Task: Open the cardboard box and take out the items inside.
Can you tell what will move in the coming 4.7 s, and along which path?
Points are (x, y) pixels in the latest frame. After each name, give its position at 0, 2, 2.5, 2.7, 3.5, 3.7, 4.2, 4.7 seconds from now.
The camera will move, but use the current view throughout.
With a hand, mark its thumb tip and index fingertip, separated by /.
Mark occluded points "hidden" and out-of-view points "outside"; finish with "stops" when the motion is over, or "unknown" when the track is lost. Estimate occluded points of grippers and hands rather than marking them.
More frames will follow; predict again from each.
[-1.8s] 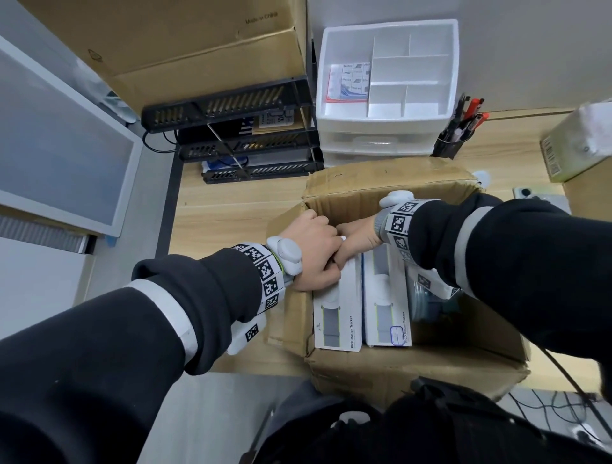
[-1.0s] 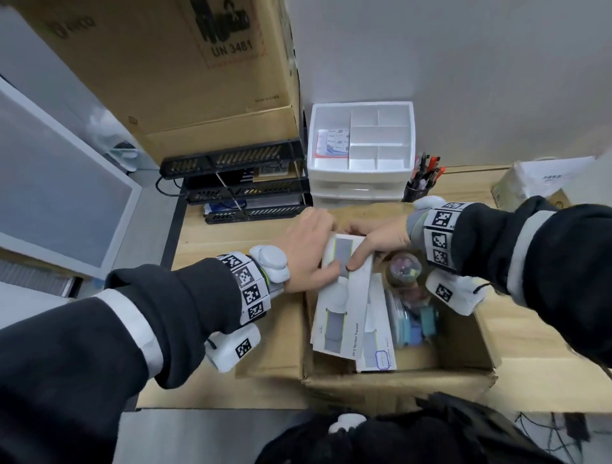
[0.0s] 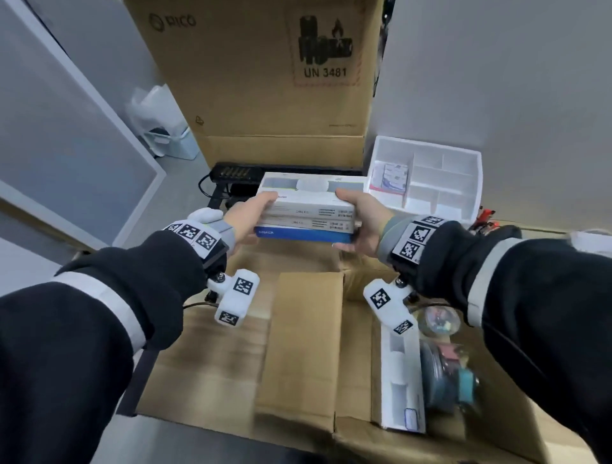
brown SF Express cardboard box: (411, 368) (411, 368) (411, 368) (421, 368) (441, 376) (442, 376) (441, 374) (416, 370)
stack of white product boxes: (308, 208) (304, 240) (311, 244) stops
stack of white product boxes with blue-outlined sticker: (401, 375) (401, 375) (401, 375) (399, 372) (403, 375) (406, 375) (403, 369) (371, 212)
left hand: (277, 191)/(274, 207) (280, 231)/(267, 244) (359, 282)/(326, 289) (350, 288)/(332, 300) (361, 279)/(354, 285) (360, 281)/(355, 284) (362, 287)/(352, 290) (297, 197)/(293, 232)
right hand: (335, 194)/(332, 208) (341, 205)/(343, 197) (397, 326)/(402, 317) (388, 334)/(389, 310) (391, 357)/(397, 333) (395, 356)/(396, 323) (400, 346)/(408, 333) (400, 196)/(407, 205)

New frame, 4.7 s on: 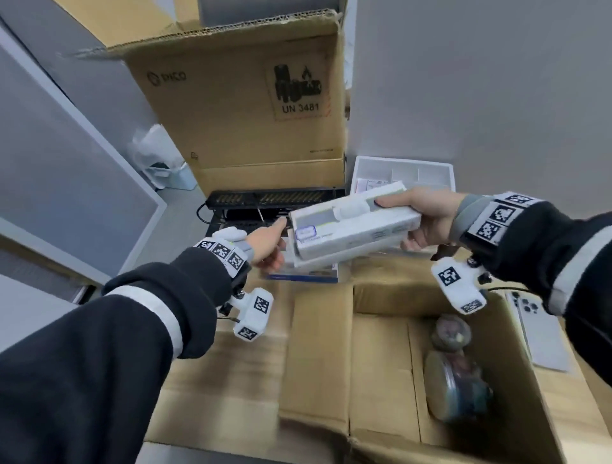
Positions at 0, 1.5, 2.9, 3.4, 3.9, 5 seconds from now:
stack of white product boxes with blue-outlined sticker: (352, 226) (300, 242) (298, 235) stops
large clear jar of binder clips: (457, 387) (457, 387) (457, 387) (457, 387) (452, 403) (395, 344)
left hand: (285, 217)/(284, 249) (281, 231)/(280, 240) (376, 278)/(357, 277) (351, 291)/(351, 300) (358, 292)/(347, 309) (398, 376)/(400, 305)
right hand: (374, 209)/(382, 216) (318, 226)/(318, 236) (441, 332)/(454, 337) (429, 363)/(450, 350) (440, 388)/(459, 380) (432, 321)/(444, 325)

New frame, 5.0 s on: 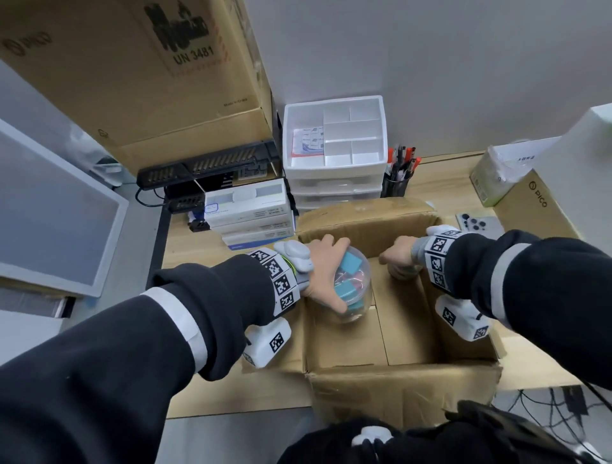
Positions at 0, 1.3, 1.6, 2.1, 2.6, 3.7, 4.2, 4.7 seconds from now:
large clear jar of binder clips: (346, 283) (304, 209) (173, 203) (155, 263) (191, 252) (187, 246) (186, 236) (186, 236)
small clear jar of colorful pins: (403, 268) (380, 222) (255, 203) (189, 247) (181, 250) (179, 233) (171, 228) (184, 223)
left hand: (346, 310)/(344, 246) (301, 229)/(302, 170) (186, 226)/(171, 173) (176, 273)/(146, 248) (198, 269)/(175, 247) (186, 263)/(176, 250) unknown
right hand: (380, 256)/(394, 258) (358, 215)/(381, 218) (237, 194)/(257, 207) (179, 257)/(192, 230) (176, 261)/(186, 242) (187, 235)/(182, 228) (171, 230)/(171, 219) (285, 184)/(276, 175)

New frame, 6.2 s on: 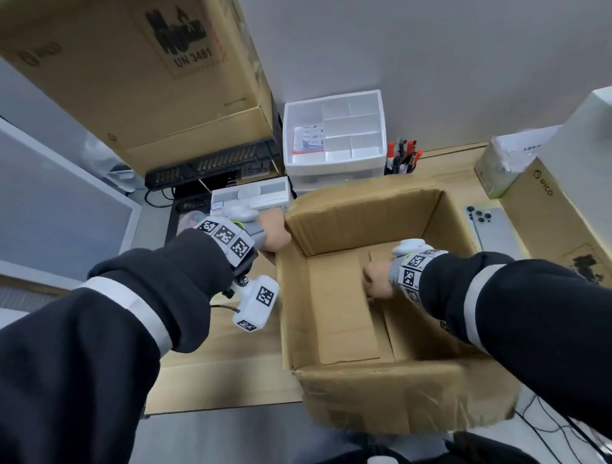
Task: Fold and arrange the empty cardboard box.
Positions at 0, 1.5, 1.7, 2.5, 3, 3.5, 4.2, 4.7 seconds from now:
brown SF Express cardboard box: (387, 301) (406, 282) (427, 279) (416, 263) (416, 228) (416, 243) (387, 269) (385, 277)
left hand: (286, 235)/(288, 238) (260, 196)/(264, 203) (253, 201)/(260, 220) (263, 195)/(267, 200) (266, 175)/(281, 163) (278, 205)/(308, 180) (299, 232)/(325, 199) (326, 238)/(337, 198)
right hand: (373, 291)/(381, 290) (341, 264)/(337, 259) (352, 226)/(353, 225) (341, 220)/(337, 188) (362, 165)/(351, 145) (389, 180)/(370, 169) (376, 209)/(357, 195) (374, 222)/(353, 204)

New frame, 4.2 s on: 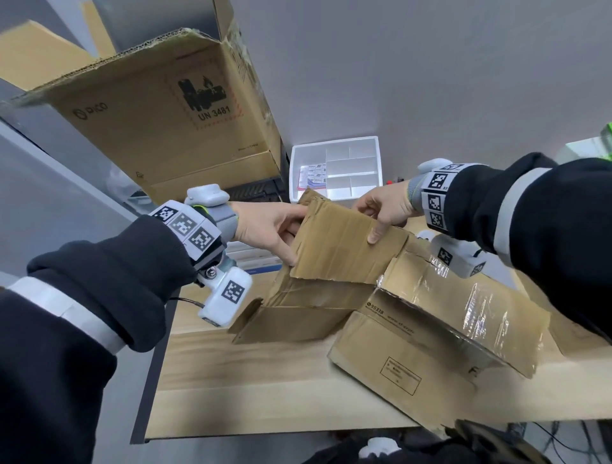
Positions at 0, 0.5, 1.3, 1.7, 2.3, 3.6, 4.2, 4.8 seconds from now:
brown SF Express cardboard box: (382, 301) (381, 308) (367, 320) (363, 329) (359, 342) (345, 309) (343, 295) (339, 295)
left hand: (299, 266)/(323, 236) (321, 273)/(334, 236) (317, 272)/(333, 238) (329, 268)/(330, 237) (320, 277)/(319, 244) (280, 231)/(286, 226) (265, 210)/(272, 200) (254, 209)/(260, 199)
right hand: (371, 246)/(354, 232) (369, 257)/(350, 239) (352, 274)/(339, 245) (348, 283)/(336, 243) (364, 291)/(351, 242) (395, 271)/(401, 237) (405, 274)/(407, 250) (405, 289)/(404, 250)

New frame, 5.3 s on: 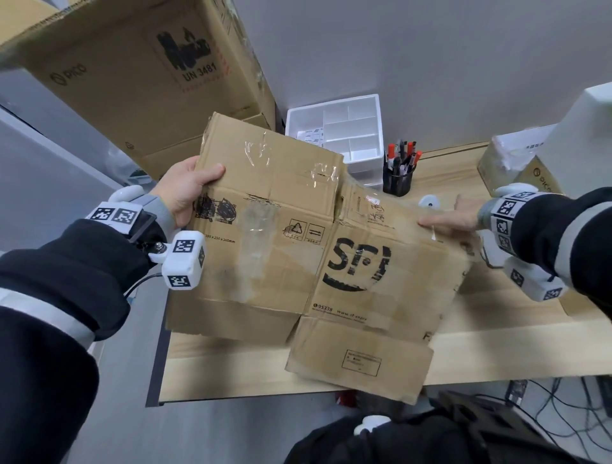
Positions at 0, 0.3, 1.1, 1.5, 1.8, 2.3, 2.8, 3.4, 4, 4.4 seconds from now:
brown SF Express cardboard box: (320, 258) (317, 251) (309, 264) (307, 271) (308, 281) (361, 292) (364, 271) (317, 293) (120, 380) outside
left hand: (225, 167)/(228, 164) (222, 167)/(222, 164) (216, 164)/(221, 163) (223, 181)/(228, 177) (250, 192)/(250, 188) (368, 223)/(365, 208) (366, 216)/(357, 194) (292, 226)/(286, 206) outside outside
right hand: (418, 219)/(462, 204) (432, 230)/(449, 234) (438, 225)/(436, 226) (433, 241)/(431, 243) (431, 239)/(427, 243) (415, 209)/(407, 223) (393, 222)/(384, 213) (328, 221)/(316, 217) (108, 335)/(101, 324) outside

